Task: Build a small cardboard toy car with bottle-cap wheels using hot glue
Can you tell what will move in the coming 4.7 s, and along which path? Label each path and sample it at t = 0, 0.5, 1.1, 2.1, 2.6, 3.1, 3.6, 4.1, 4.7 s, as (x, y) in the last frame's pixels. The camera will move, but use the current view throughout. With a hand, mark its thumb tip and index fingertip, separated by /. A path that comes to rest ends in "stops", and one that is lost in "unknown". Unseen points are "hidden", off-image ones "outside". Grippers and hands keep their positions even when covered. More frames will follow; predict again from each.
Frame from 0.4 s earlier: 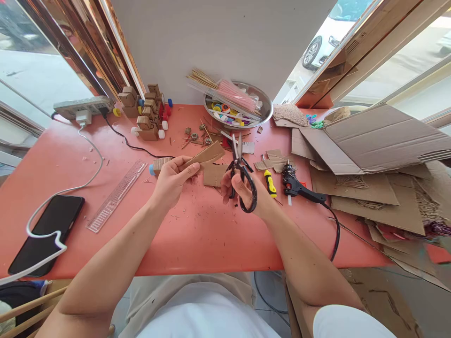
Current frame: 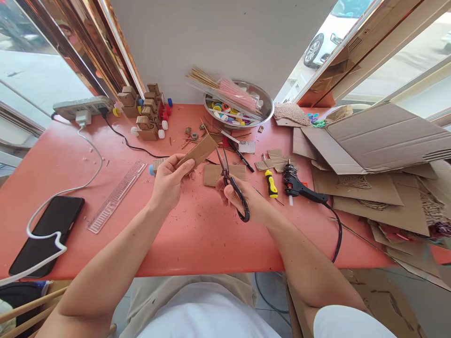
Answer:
black-handled scissors: (233, 187) (224, 194) (220, 193) (220, 194) (220, 194) (215, 205) (210, 215) stops
narrow cardboard strip: (198, 154) (204, 165) (201, 163) (197, 166) (196, 170) (190, 170) (184, 158) (195, 159) (203, 164)
small cardboard square: hidden (217, 160) (213, 158) (211, 159) (214, 163) (212, 162) (212, 162) (216, 158) (206, 163)
left hand: (199, 161)/(189, 163) (208, 171)/(196, 168) (205, 172)/(192, 169) (207, 171)/(189, 171) (215, 171)/(197, 176) (205, 160)/(185, 171) (190, 154)/(185, 156) (196, 159)/(199, 154) (204, 159)/(208, 160)
right hand: (223, 186)/(220, 192) (208, 190)/(218, 201) (199, 195)/(209, 202) unknown

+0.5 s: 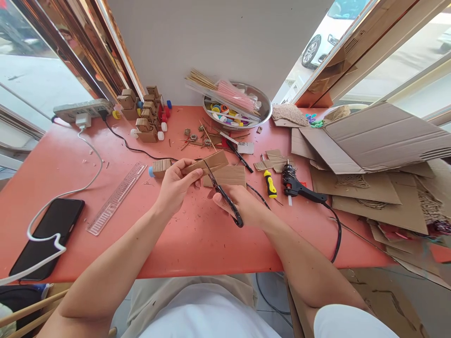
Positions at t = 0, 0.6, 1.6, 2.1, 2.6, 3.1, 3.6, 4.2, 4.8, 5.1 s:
black-handled scissors: (223, 195) (220, 194) (219, 195) (219, 195) (214, 206) (210, 216) stops
narrow cardboard strip: (204, 166) (201, 164) (196, 167) (195, 172) (189, 171) (184, 159) (194, 161) (202, 166) (203, 165) (208, 168)
small cardboard square: (216, 161) (213, 159) (211, 160) (213, 164) (211, 163) (211, 163) (215, 159) (205, 164) (205, 164) (210, 167)
left hand: (207, 172)/(195, 169) (204, 173)/(191, 170) (206, 172)/(188, 173) (215, 172)/(196, 177) (204, 161)/(185, 172) (189, 156)/(185, 157) (195, 160)/(199, 156) (203, 161)/(207, 161) (217, 173)/(216, 162) (213, 177)/(218, 159)
right hand: (207, 191)/(218, 202) (199, 196)/(209, 203) unknown

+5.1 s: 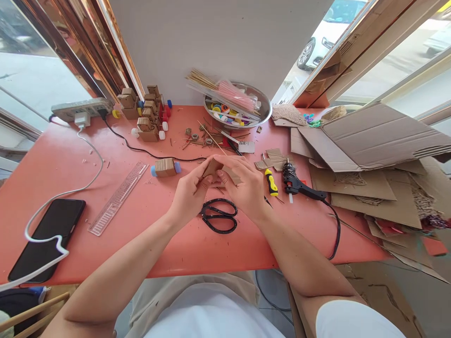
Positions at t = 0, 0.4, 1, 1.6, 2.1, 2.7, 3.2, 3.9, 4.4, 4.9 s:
narrow cardboard strip: (211, 167) (212, 170) (212, 172) (212, 168) (212, 170) (209, 165) (211, 163) (206, 167) (207, 167) (202, 180)
small cardboard square: (213, 166) (214, 169) (214, 172) (214, 168) (214, 170) (212, 166) (212, 164) (208, 169) (209, 170) (203, 182)
left hand: (216, 176)/(221, 158) (219, 174)/(219, 160) (214, 175)/(212, 175) (213, 173)/(206, 158) (206, 176)/(211, 165) (207, 171)/(205, 167) (207, 168)/(201, 169) (213, 174)/(212, 164) (217, 174)/(210, 163) (206, 183)/(197, 176)
right hand: (219, 167)/(207, 159) (214, 168)/(208, 159) (217, 175)/(210, 163) (210, 172)/(207, 167) (212, 170)/(205, 172) (209, 170)/(206, 166) (209, 170)/(205, 157) (203, 167)/(210, 168) (204, 171)/(211, 165) (197, 184)/(203, 174)

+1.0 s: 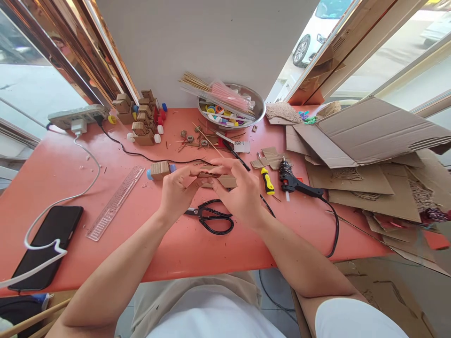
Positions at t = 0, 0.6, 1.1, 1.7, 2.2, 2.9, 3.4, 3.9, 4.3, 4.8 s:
narrow cardboard strip: (206, 173) (207, 169) (208, 171) (205, 166) (206, 164) (201, 168) (202, 168) (197, 182) (195, 186) (195, 186)
small cardboard square: (209, 173) (209, 169) (209, 171) (207, 167) (208, 165) (203, 170) (204, 171) (198, 183) (196, 187) (196, 187)
left hand: (208, 176)/(206, 176) (208, 174)/(201, 159) (202, 177)/(207, 166) (203, 172)/(201, 168) (203, 169)/(197, 170) (209, 175)/(208, 165) (212, 175)/(205, 165) (201, 184)/(192, 177) (196, 187)/(188, 182) (195, 187)/(187, 184)
right hand: (212, 176)/(204, 164) (205, 174)/(202, 169) (208, 171)/(201, 173) (205, 171)/(202, 167) (205, 171)/(201, 159) (198, 169)/(205, 169) (199, 172)/(206, 166) (192, 185)/(198, 176) (189, 190)/(196, 179) (191, 187)/(196, 180)

